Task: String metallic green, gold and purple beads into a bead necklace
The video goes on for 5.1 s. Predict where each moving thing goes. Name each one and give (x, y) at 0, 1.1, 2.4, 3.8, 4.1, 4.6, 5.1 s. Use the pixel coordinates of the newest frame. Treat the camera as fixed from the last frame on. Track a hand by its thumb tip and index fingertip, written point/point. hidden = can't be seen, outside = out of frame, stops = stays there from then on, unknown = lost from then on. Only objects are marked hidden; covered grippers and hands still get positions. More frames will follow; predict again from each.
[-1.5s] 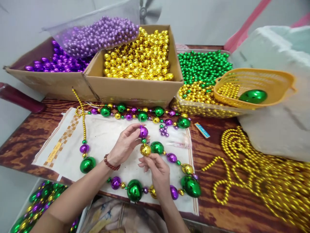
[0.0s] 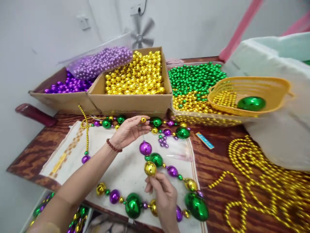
long beading needle: (147, 154) (135, 149) (156, 127) (146, 110) (133, 115) (134, 126) (136, 135)
large green bead: (251, 104) (251, 104) (251, 104) (251, 104) (251, 104) (251, 104) (266, 88)
medium purple bead: (145, 148) (135, 144) (139, 146) (132, 148) stops
medium gold bead: (150, 168) (137, 160) (132, 155) (138, 158) stops
small gold bead: (143, 120) (132, 135) hidden hidden (127, 142) stops
left hand: (143, 120)/(148, 118) (132, 131)/(135, 132) (144, 140)/(146, 143) (133, 140)/(135, 142) (123, 136)/(126, 136) (259, 98)/(254, 95) (276, 95)/(271, 83)
right hand: (152, 176)/(147, 182) (135, 167)/(136, 172) (145, 132)/(147, 131) (142, 117)/(140, 120) (131, 137)/(128, 132) (133, 157)/(130, 155) (135, 157)/(131, 154)

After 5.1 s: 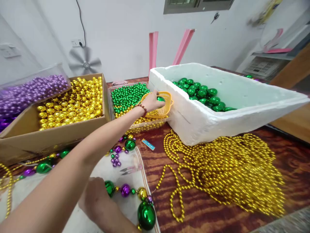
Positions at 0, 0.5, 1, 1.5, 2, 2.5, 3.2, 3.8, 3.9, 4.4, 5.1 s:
long beading needle: (76, 168) (82, 175) (57, 174) (48, 192) (51, 192) (53, 192) (50, 197) (68, 187) (70, 185) (58, 181) (45, 190)
large green bead: (160, 100) (59, 170) (42, 179) (38, 173) (33, 174) (20, 187) (29, 199) (64, 198) (66, 197) (53, 191) (39, 203)
small lilac bead: hidden hidden hidden hidden hidden hidden hidden hidden hidden (46, 165) (19, 178)
left hand: (163, 104)/(160, 97) (44, 164)/(64, 160) (29, 174)/(46, 165) (23, 165)/(41, 166) (20, 164)/(39, 166) (6, 182)/(33, 169) (25, 201)/(43, 179) (108, 163)/(111, 165) (112, 161)/(114, 165) (44, 163)/(52, 160) (15, 172)/(25, 173)
right hand: (80, 195)/(76, 192) (87, 177)/(81, 180) (59, 198)/(59, 197) (56, 215)/(52, 216) (58, 216)/(54, 215) (55, 211)/(52, 212) (51, 209)/(48, 213) (66, 207)/(61, 218) (69, 206)/(63, 217) (61, 204)/(58, 207) (53, 212)/(49, 217)

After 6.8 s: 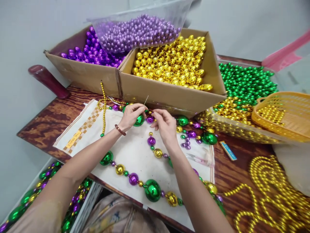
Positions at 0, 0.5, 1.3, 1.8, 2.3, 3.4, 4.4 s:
long beading needle: (145, 104) (167, 106) (194, 92) (174, 100) (153, 111) (147, 117) (139, 127)
large green bead: (139, 120) (137, 126) (142, 132) stops
medium gold bead: hidden hidden hidden hidden hidden (178, 74) (133, 106)
left hand: (146, 107)/(148, 112) (148, 119)/(146, 126) (143, 123)/(144, 126) (150, 125)/(149, 129) (138, 119)/(139, 118) (182, 73)/(186, 66) (133, 101)/(131, 104)
right hand: (153, 113)/(151, 113) (152, 112)/(153, 114) (179, 105)/(176, 110) (163, 112)/(161, 116) (149, 127)/(147, 126) (151, 136)/(146, 133) (145, 141)/(141, 141)

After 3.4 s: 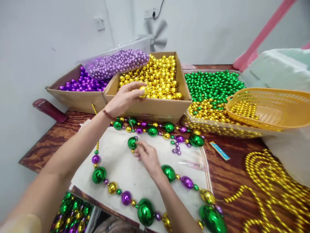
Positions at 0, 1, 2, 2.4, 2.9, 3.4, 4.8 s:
long beading needle: (133, 128) (126, 139) (128, 140) (131, 129) hidden hidden (112, 129)
medium gold bead: (143, 92) (115, 120) (116, 125) (133, 137) hidden hidden (111, 137)
small green bead: hidden hidden hidden hidden hidden (176, 137) (105, 131)
left hand: (145, 91)/(147, 85) (117, 116)/(116, 118) (119, 124)/(118, 119) (131, 135)/(128, 124) (177, 145)/(177, 149) (172, 137)/(175, 135) (109, 126)/(114, 127)
right hand: (138, 146)/(134, 144) (131, 151)/(128, 152) (132, 149)/(129, 151) (135, 145)/(131, 147) unknown

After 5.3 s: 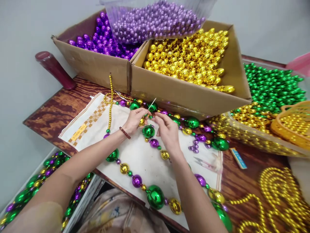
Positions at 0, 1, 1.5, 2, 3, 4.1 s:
long beading needle: (151, 106) (165, 127) (158, 131) (148, 139) (158, 120) (189, 148)
medium purple bead: (154, 143) (154, 143) (154, 143) (154, 143) (154, 143) (162, 146)
medium gold bead: (142, 121) (127, 157) stops
small green bead: (133, 118) (133, 124) (141, 171) stops
left hand: (151, 110)/(149, 114) (141, 115)/(139, 117) (136, 121)/(133, 125) (138, 138)/(138, 135) (162, 121)/(158, 123) (167, 144)/(168, 146)
right hand: (153, 117)/(151, 114) (169, 131)/(168, 133) (165, 135)/(165, 135) (153, 139)/(149, 140) (155, 126)/(156, 121) (197, 147)/(193, 148)

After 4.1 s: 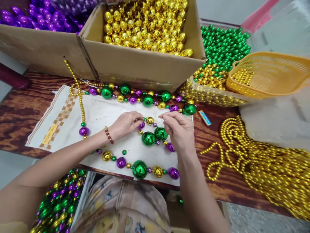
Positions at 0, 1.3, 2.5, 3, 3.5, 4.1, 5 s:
long beading needle: (157, 118) (148, 111) (142, 119) (141, 119) (140, 120) (140, 119) (138, 120)
left hand: (143, 121)/(145, 123) (147, 116)/(144, 116) (139, 123)/(141, 120) (137, 124)/(142, 121) (136, 124)/(142, 120) (136, 124)/(143, 121) (134, 124)/(142, 121)
right hand: (163, 115)/(161, 117) (154, 116)/(151, 117) (145, 124)/(140, 127) (144, 124)/(139, 128) (144, 125)/(139, 128) (143, 125)/(139, 128) (139, 124)/(135, 127)

